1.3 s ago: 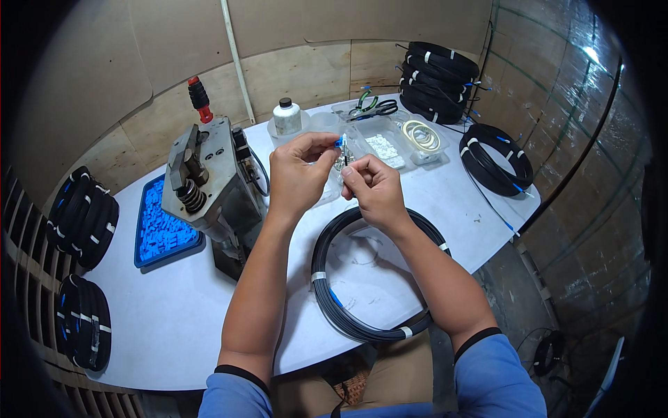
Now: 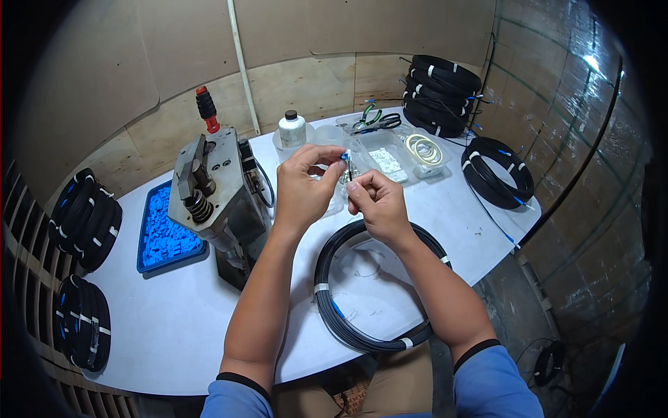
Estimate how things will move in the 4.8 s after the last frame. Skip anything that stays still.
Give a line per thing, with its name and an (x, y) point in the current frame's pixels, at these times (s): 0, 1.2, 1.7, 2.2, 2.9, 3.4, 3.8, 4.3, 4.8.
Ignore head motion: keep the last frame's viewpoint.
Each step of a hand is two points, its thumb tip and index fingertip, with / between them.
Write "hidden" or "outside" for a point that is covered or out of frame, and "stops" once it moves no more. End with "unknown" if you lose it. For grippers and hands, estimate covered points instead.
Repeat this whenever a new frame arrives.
left hand: (342, 164)/(341, 153) (341, 164)/(340, 155) (339, 166)/(340, 156) (340, 167)/(342, 155) (341, 165)/(340, 154) (341, 165)/(339, 153) (341, 164)/(338, 154) (334, 158)/(334, 149) (322, 149)/(332, 152)

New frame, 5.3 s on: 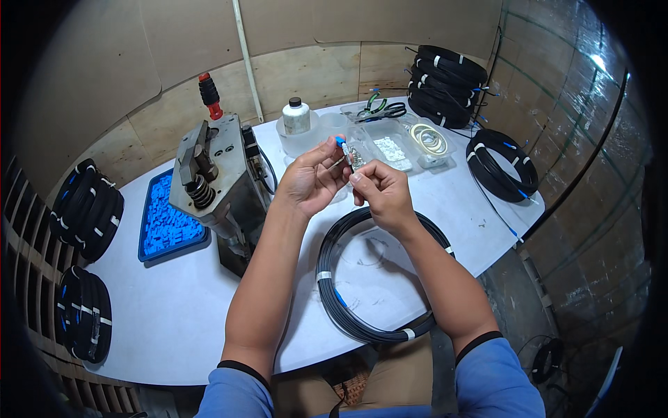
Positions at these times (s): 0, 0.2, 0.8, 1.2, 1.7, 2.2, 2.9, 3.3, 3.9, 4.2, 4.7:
small blue connector housing: (340, 141) (338, 140) (347, 147) (332, 139) (339, 146) (347, 149) (344, 149) (354, 155) (350, 149) stops
left hand: (329, 139)/(341, 139) (327, 135)/(339, 133) (341, 146)/(349, 139) (326, 140)/(333, 130) (331, 144)/(339, 137) (338, 148)/(346, 140) (336, 147)/(348, 143) (344, 149)/(358, 153) (341, 143)/(354, 145) stops

